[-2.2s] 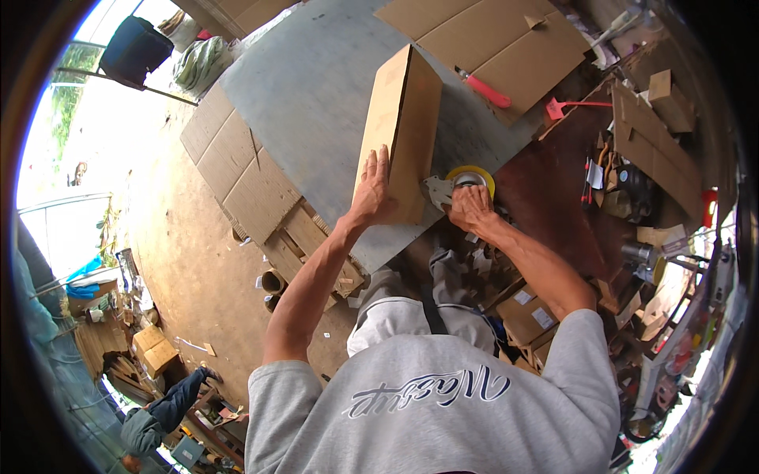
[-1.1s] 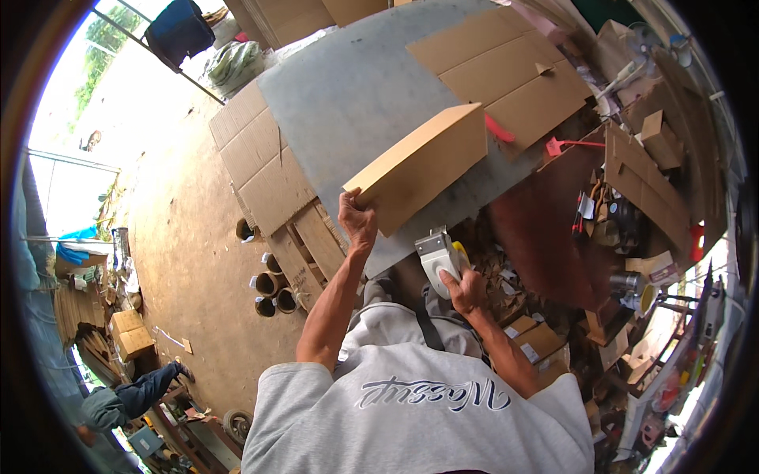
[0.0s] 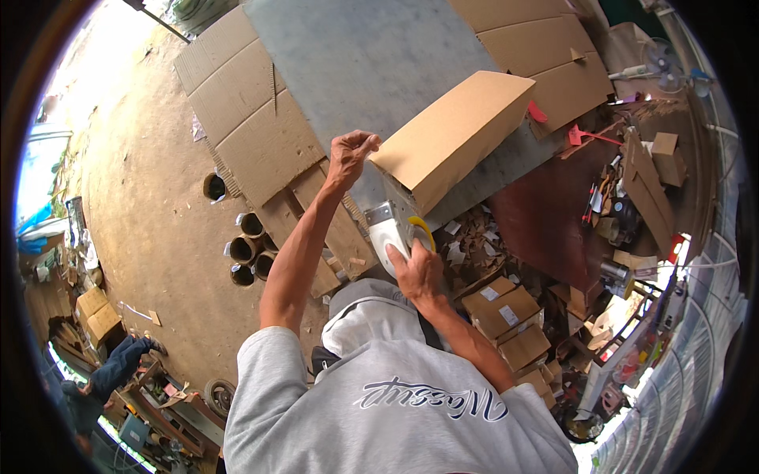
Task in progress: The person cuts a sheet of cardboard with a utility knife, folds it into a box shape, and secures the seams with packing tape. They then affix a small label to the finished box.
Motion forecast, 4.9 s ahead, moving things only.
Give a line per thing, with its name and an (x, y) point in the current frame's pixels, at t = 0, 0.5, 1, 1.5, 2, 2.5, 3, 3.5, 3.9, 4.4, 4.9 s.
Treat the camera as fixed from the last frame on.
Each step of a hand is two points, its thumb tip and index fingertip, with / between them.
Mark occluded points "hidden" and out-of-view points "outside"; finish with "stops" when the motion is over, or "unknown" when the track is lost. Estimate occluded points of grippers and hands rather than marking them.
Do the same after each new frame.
folded cardboard box: (453, 137) (461, 137) (456, 130) (464, 131) (454, 128) (457, 122) (446, 133) (440, 131) (440, 131) (448, 130) (448, 129)
tape dispenser with yellow roll: (397, 235) (398, 224) (409, 231) (485, 243) (488, 199) (479, 238) (459, 237) (424, 249) (391, 254) (395, 240) (402, 239)
left hand: (375, 137)/(378, 141) (407, 141)/(397, 122) (430, 188)/(442, 128) (423, 181)/(436, 125) (424, 169)/(417, 125) (382, 134)/(370, 126) (398, 193)/(382, 183) (405, 217)/(406, 220) (349, 146)/(351, 149) (395, 139)/(392, 132) (424, 189)/(430, 126)
right hand: (388, 247)/(405, 253) (380, 238)/(399, 243) (384, 245)/(404, 251) (463, 255)/(480, 255) (474, 196)/(486, 199) (485, 238)/(483, 248) (462, 257)/(465, 242) (421, 270)/(439, 263) (384, 265)/(404, 270) (381, 254)/(401, 258) (386, 255)/(405, 258)

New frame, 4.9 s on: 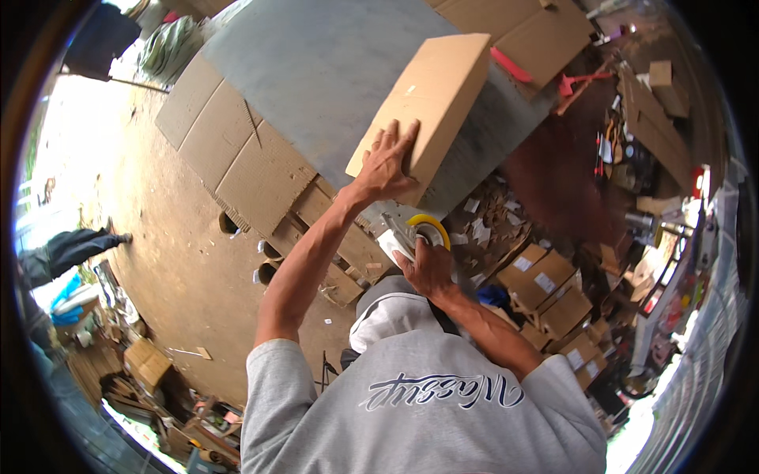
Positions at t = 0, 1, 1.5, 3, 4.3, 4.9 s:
tape dispenser with yellow roll: (410, 236) (473, 188) (486, 218) (464, 206) (456, 193) (458, 215)
left hand: (418, 182)/(408, 118) (413, 183)/(415, 126) (356, 146)/(347, 147) (388, 177)/(390, 179) (420, 198)/(394, 172) (404, 189)/(392, 162)
right hand: (397, 256)/(418, 254) (457, 195)/(473, 198) (487, 214)/(493, 223) (473, 206)/(477, 214) (458, 188)/(470, 202) (465, 208)/(470, 224)

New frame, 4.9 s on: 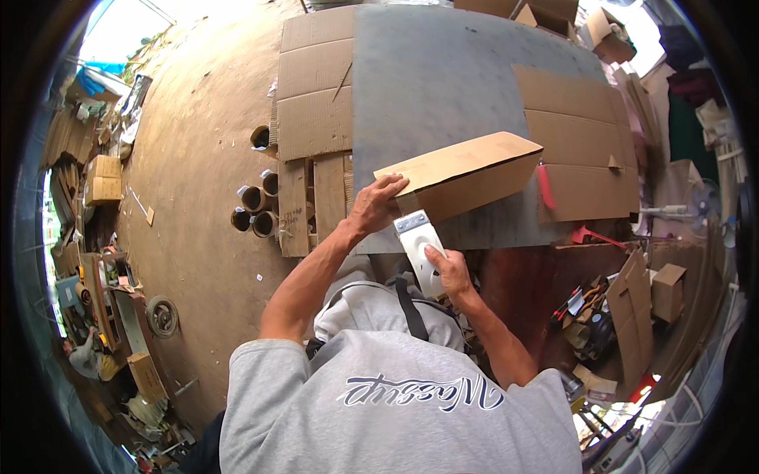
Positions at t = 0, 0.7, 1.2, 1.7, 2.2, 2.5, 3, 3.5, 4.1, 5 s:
folded cardboard box: (460, 175) (462, 180) (460, 176) (455, 156) (451, 143) (460, 170) (458, 166) (453, 155) (443, 127) (462, 173)
tape dispenser with yellow roll: (421, 249) (415, 252) (414, 239) (419, 260) (404, 220) (409, 227) (409, 240) (411, 253) (399, 200) (399, 229)
left hand: (400, 205)/(407, 179) (397, 218)/(406, 179) (400, 168)/(397, 157) (389, 130)/(386, 142) (382, 118)/(390, 128) (401, 154)/(395, 144) (413, 170)/(433, 142) (410, 148)/(435, 134) (403, 100)/(388, 108) (426, 193)/(437, 153)
right hand: (430, 245)/(425, 264) (421, 252)/(421, 259) (420, 235)/(420, 254) (425, 259)/(420, 273) (410, 218)/(412, 237) (416, 226)/(414, 238) (418, 244)/(414, 255) (419, 254)/(413, 263) (406, 204)/(403, 215) (406, 231)/(404, 246)

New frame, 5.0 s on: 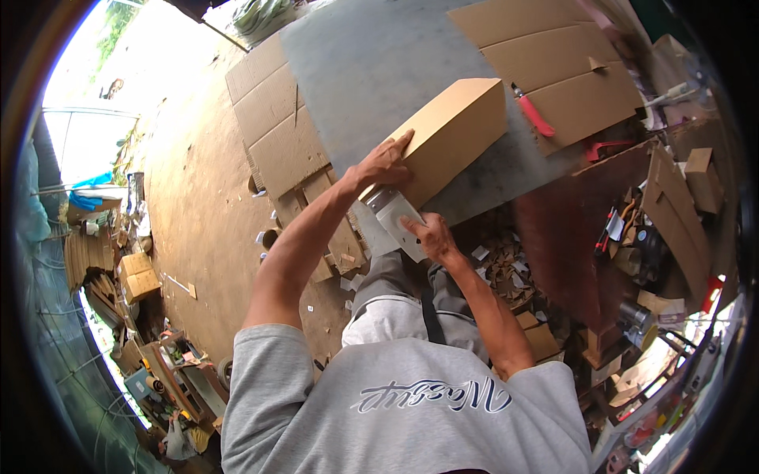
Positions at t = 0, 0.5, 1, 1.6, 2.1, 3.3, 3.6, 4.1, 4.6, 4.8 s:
folded cardboard box: (441, 140) (431, 144) (418, 130) (414, 127) (434, 142) stops
tape dispenser with yellow roll: (397, 220) (441, 267) (422, 245) (378, 208) (407, 235) (446, 243) (453, 236) (461, 190) (460, 178) (458, 174)
left hand: (412, 174)/(409, 131) (400, 166)/(407, 125) (372, 139)/(390, 124) (364, 117)/(360, 134) (393, 180)/(403, 137) (399, 234)/(408, 220) (438, 196)/(447, 199) (433, 131)/(432, 132) (420, 116)/(422, 115) (424, 123)/(424, 120)
right hand: (403, 221)/(412, 234) (447, 266)/(449, 276) (429, 246)/(434, 257) (385, 205)/(397, 217) (413, 236)/(425, 247) (447, 252)/(454, 245) (452, 256)/(472, 252) (469, 191)/(471, 206) (468, 174)/(470, 192) (464, 168)/(468, 188)

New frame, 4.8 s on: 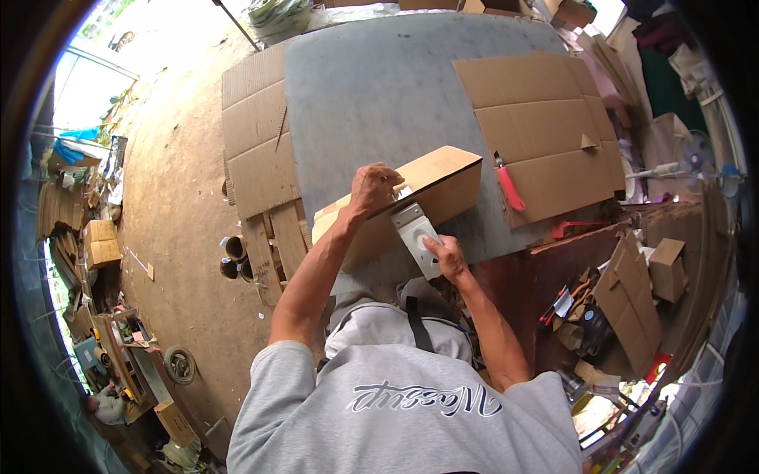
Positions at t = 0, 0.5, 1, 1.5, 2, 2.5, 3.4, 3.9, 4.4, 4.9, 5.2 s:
folded cardboard box: (401, 201) (400, 205) (399, 207) (395, 188) (386, 163) (399, 204) (395, 193) (396, 200) (396, 213) (393, 200) (387, 178)
tape dispenser with yellow roll: (419, 238) (417, 236) (415, 236) (416, 242) (410, 226) (416, 249) (420, 273) (406, 248) (412, 264) (418, 289) (409, 260)
left hand: (398, 180)/(399, 177) (392, 179)/(391, 166) (373, 211)/(370, 204) (350, 163)/(344, 168) (340, 133)/(338, 146) (382, 221)/(378, 204) (366, 160)/(351, 172) (362, 166)/(355, 172) (375, 204)/(359, 206) (365, 166)/(346, 181) (354, 134)/(337, 152)
right hand: (425, 236)/(426, 251) (424, 235)/(425, 246) (419, 233)/(417, 243) (423, 237)/(424, 254) (419, 226)/(418, 242) (425, 247)/(421, 261) (429, 273)/(423, 283) (413, 248)/(409, 255) (420, 264)/(414, 274) (425, 290)/(419, 297) (416, 260)/(411, 268)

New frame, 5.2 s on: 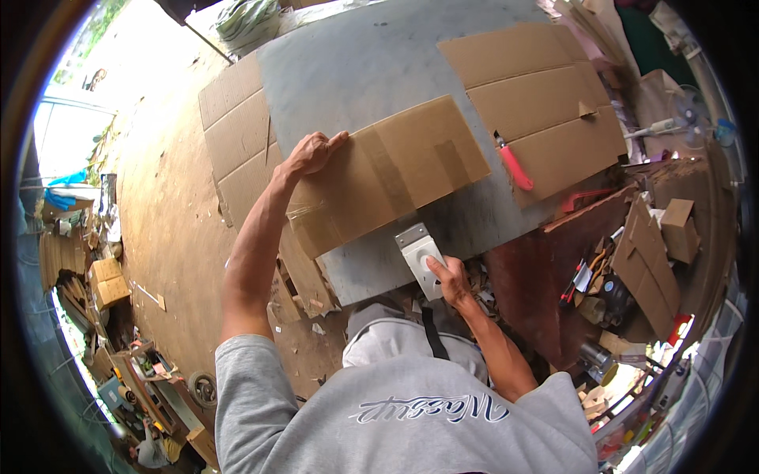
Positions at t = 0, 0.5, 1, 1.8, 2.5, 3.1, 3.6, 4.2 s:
folded cardboard box: (387, 174) (400, 205) (401, 207) (402, 200) (400, 207) (390, 204) (394, 203) (408, 207)
tape dispenser with yellow roll: (422, 258) (417, 243) (423, 265) (437, 290) (562, 236) (568, 240) stops
left hand: (345, 134)/(330, 155) (373, 209)/(382, 185) (384, 226)/(410, 210) (401, 254)/(419, 243) (372, 214)/(384, 178) (361, 213)/(371, 179) (383, 207)/(387, 177) (435, 189)/(439, 165)
right hand: (430, 258)/(426, 265) (423, 243)/(426, 256) (425, 256)/(433, 272) (438, 279)/(445, 292) (545, 237)/(557, 243) (558, 280)/(574, 274) (565, 279)/(579, 276) (571, 273)/(578, 275)

